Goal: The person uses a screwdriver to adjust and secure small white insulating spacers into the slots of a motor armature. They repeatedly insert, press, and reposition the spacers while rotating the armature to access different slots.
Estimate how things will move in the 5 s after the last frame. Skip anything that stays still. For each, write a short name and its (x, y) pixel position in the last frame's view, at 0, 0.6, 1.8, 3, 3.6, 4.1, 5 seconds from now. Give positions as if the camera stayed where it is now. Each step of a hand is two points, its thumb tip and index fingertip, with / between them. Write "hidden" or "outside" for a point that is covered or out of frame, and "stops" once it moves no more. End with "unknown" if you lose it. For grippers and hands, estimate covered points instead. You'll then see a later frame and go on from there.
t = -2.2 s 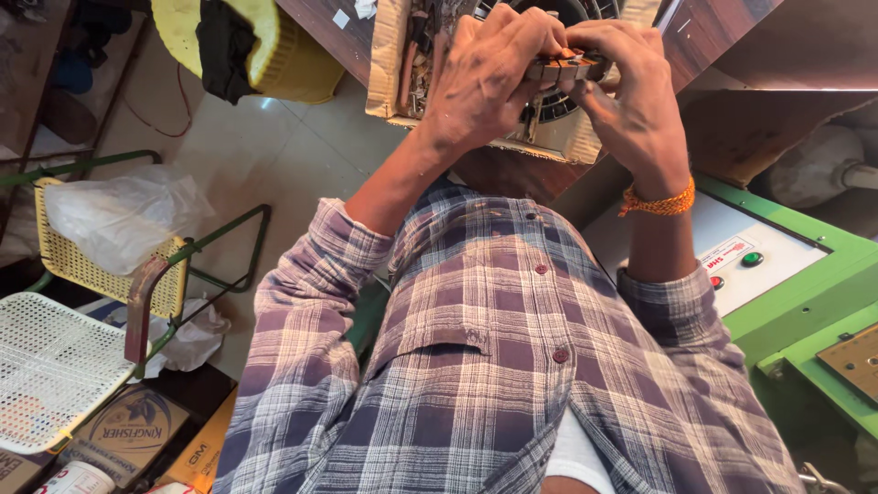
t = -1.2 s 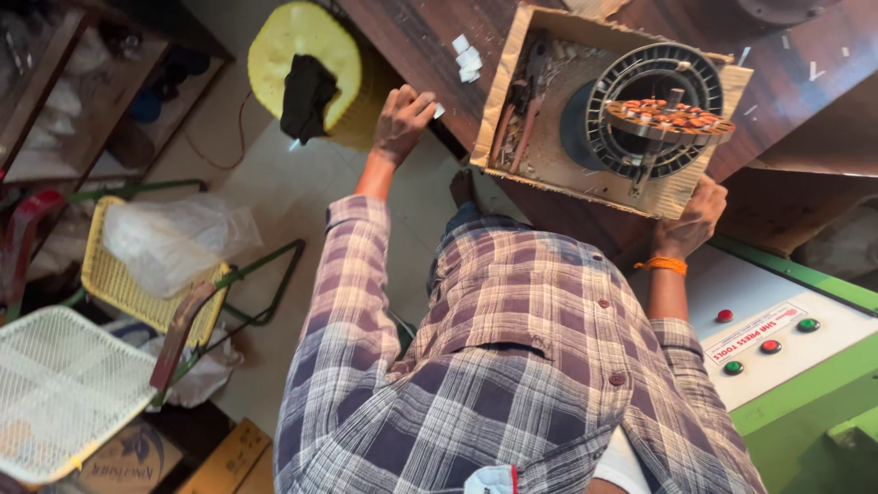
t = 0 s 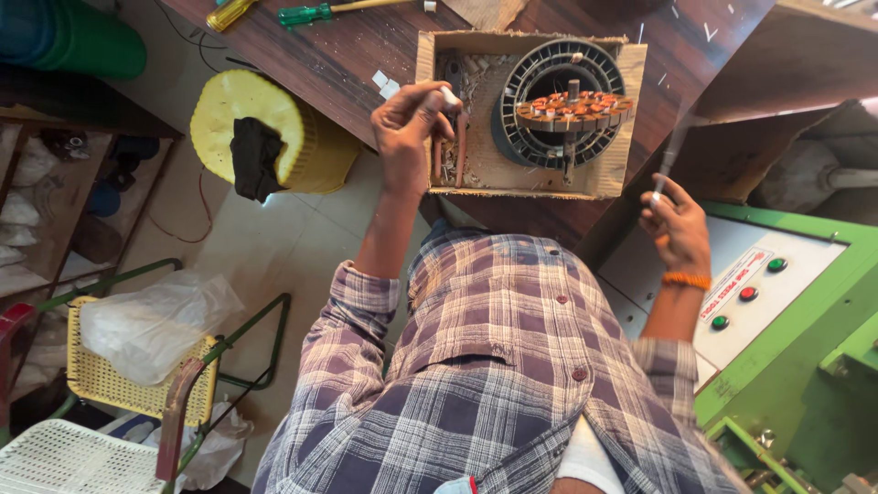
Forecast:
small white insulating spacer: (449, 96) (557, 141) (531, 164) (552, 143) (550, 164) (549, 186) (555, 165)
steel scissors: (667, 167) (563, 210) (645, 127) (684, 76) stops
left hand: (440, 92)/(446, 83) (551, 135)/(557, 130) (522, 157)/(524, 149) (549, 145)/(550, 142) (543, 166)/(542, 166) (537, 186)/(539, 182) (560, 169)/(557, 159)
right hand: (646, 186)/(650, 161) (548, 278)/(530, 228) (628, 143)/(651, 128) (563, 154)/(563, 138) (567, 179)/(577, 168) (559, 201)/(566, 188) (563, 160)/(562, 156)

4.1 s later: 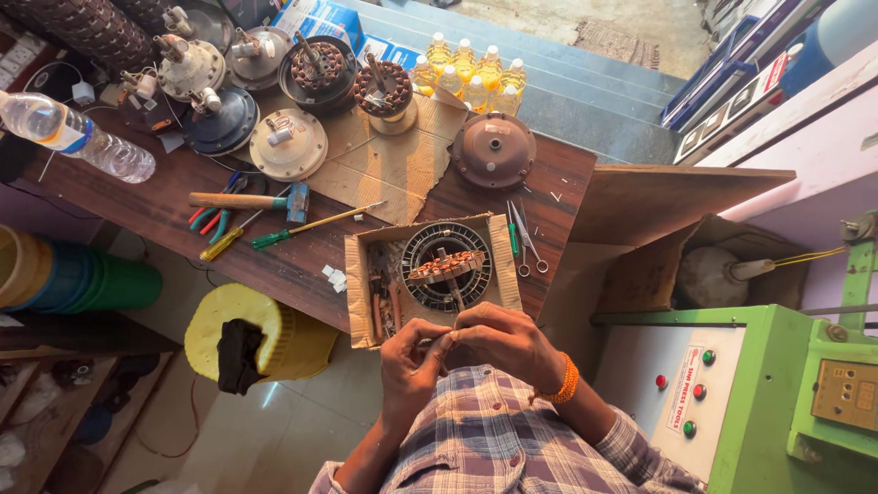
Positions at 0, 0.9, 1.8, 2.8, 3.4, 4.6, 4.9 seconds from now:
small white insulating spacer: (453, 336) (457, 319) (453, 313) (460, 322) (457, 316) (477, 369) (507, 333)
left hand: (448, 338)/(450, 335) (459, 322)/(455, 315) (452, 314)/(453, 312) (456, 323)/(459, 322) (455, 318)/(454, 314) (474, 375)/(466, 368) (478, 361)/(470, 316)
right hand: (460, 346)/(458, 335) (464, 314)/(462, 312) (458, 318)/(460, 314) (465, 331)/(469, 324) (465, 315)/(460, 308) (485, 363)/(489, 364) (514, 323)/(518, 318)

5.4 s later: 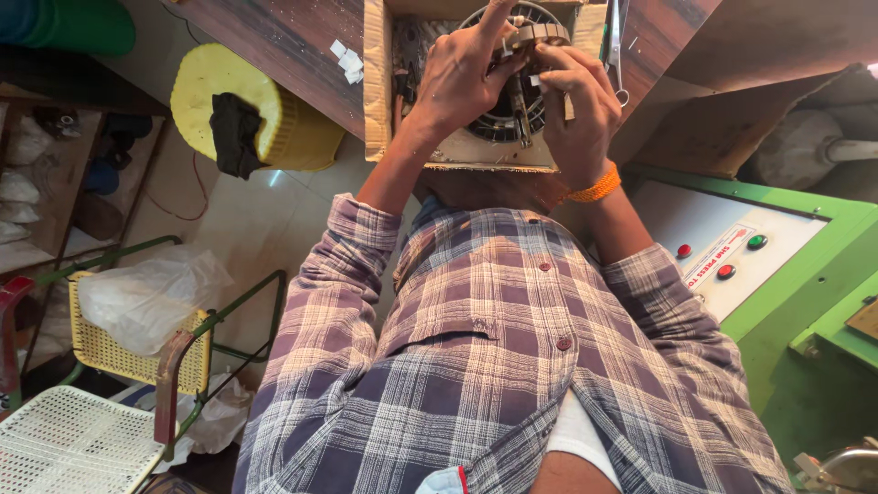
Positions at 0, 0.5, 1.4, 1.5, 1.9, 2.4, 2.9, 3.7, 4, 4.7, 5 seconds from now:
copper-wound motor armature: (528, 41) (519, 35) (527, 40) (526, 46) (525, 67) (538, 61) (562, 60) (554, 74) (532, 126) (521, 128) (524, 128)
small white insulating spacer: (545, 123) (533, 86) (552, 49) (553, 54) (547, 81) (556, 81) (582, 71) (559, 85) hidden hidden hidden
left hand: (526, 54)/outside (530, 65)/(535, 26) (550, 60)/(544, 23) (547, 84)/(548, 35) (530, 93)/(542, 70) (552, 92)/(553, 76) (583, 84)/(572, 68) (554, 98)/(566, 67) (527, 149)/(560, 94) (543, 125)/(524, 94) (546, 134)/(526, 108)
right hand: (546, 76)/(549, 78) (541, 79)/(549, 77) (565, 49)/(566, 41) (566, 55)/(567, 43) (557, 80)/(563, 76) (575, 89)/(569, 82) (602, 82)/(589, 75) (575, 94)/(561, 89) (551, 120)/(585, 109) (546, 123)/(545, 85) (549, 129)/(548, 100)

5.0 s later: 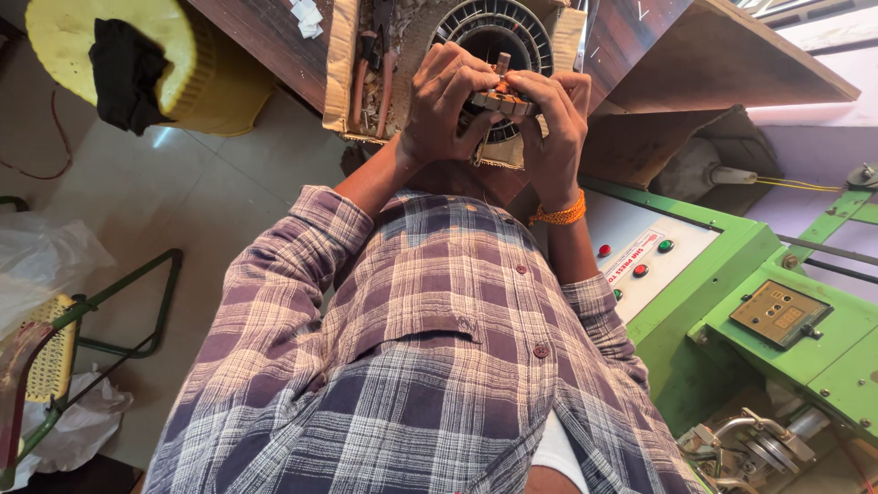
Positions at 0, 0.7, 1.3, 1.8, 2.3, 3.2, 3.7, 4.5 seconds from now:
copper-wound motor armature: (502, 96) (504, 114) (499, 116) (489, 105) (497, 107) (505, 108) (510, 99) (515, 101)
short green-handled screwdriver: hidden hidden hidden hidden (570, 55) (602, 147) (661, 127) (587, 136)
left hand: (506, 113)/(490, 82) (507, 130)/(488, 103) (501, 133)/(485, 110) (476, 141)/(484, 117) (496, 133)/(491, 113) (509, 131)/(500, 108) (498, 136)/(508, 92) (509, 135)/(523, 96)
right hand: (508, 108)/(513, 77) (505, 127)/(517, 105) (505, 132)/(513, 111) (611, 114)/(601, 108) (555, 52)/(578, 37) (597, 128)/(590, 129) (639, 127)/(706, 92) (558, 134)/(599, 124)

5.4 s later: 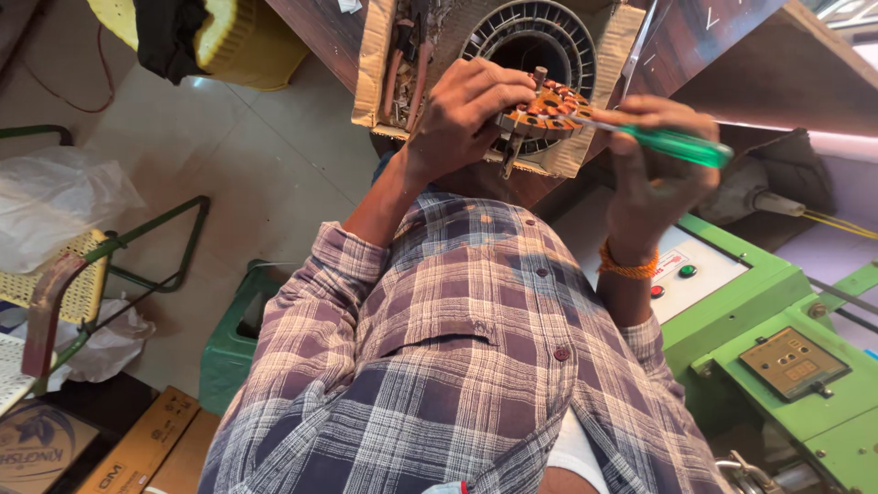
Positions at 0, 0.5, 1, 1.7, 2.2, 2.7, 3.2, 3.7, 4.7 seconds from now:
copper-wound motor armature: (538, 108) (540, 106) (541, 102) (543, 67) (547, 61) (549, 60) (552, 51) (537, 73) (533, 108)
short green-handled screwdriver: (650, 139) (627, 150) (616, 124) (671, 115) (663, 65) (623, 82) (640, 54) (638, 74) (672, 175)
left hand: (517, 114)/(537, 90) (525, 137)/(555, 85) (535, 133)/(559, 101) (539, 82)/(551, 45) (545, 84)/(559, 43) (553, 79)/(556, 46) (547, 82)/(559, 29) (530, 96)/(550, 55) (530, 151)/(544, 98)
right hand: (613, 136)/(643, 123) (589, 144)/(625, 132) (580, 124)/(602, 105) (648, 104)/(656, 93) (637, 65)/(644, 42) (590, 78)/(601, 66) (606, 54)/(617, 41) (605, 75)/(620, 59) (645, 168)/(666, 157)

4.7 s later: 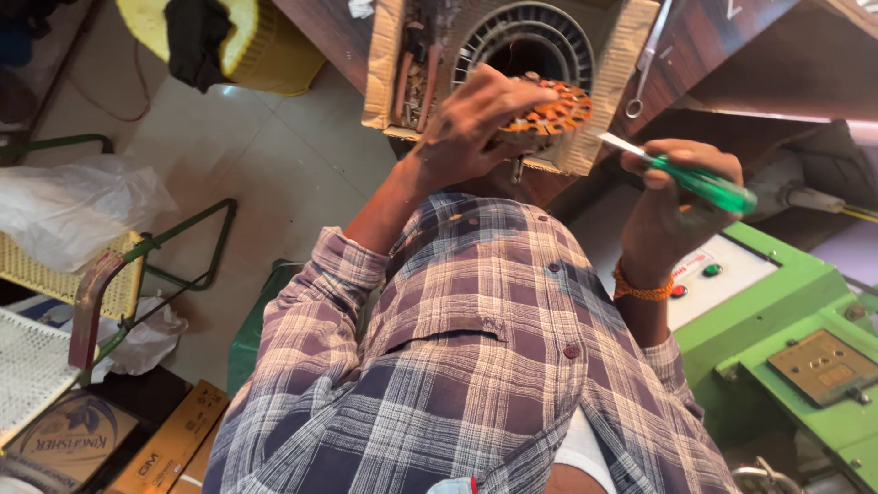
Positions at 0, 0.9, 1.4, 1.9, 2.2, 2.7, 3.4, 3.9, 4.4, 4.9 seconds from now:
copper-wound motor armature: (539, 108) (546, 109) (545, 113) (542, 103) (538, 78) (544, 67) (542, 60) stops
short green-handled screwdriver: (682, 174) (642, 149) (632, 124) (633, 117) (688, 140) (680, 84) (652, 77) (643, 90) (648, 52) (656, 56)
left hand: (537, 152)/(549, 99) (548, 151)/(570, 109) (544, 145)/(563, 110) (523, 140)/(536, 94) (528, 95)/(537, 58) (550, 86)/(547, 55) (557, 84)/(551, 42) (557, 82)/(549, 41) (542, 79)/(546, 40) (553, 78)/(548, 39)
right hand: (653, 167)/(677, 156) (607, 145)/(631, 128) (595, 123)/(623, 98) (594, 115)/(620, 93) (684, 147)/(669, 123) (683, 85)/(668, 64) (639, 83)/(640, 58) (628, 85)/(631, 65) (616, 42)/(622, 36) (648, 58)/(642, 41)

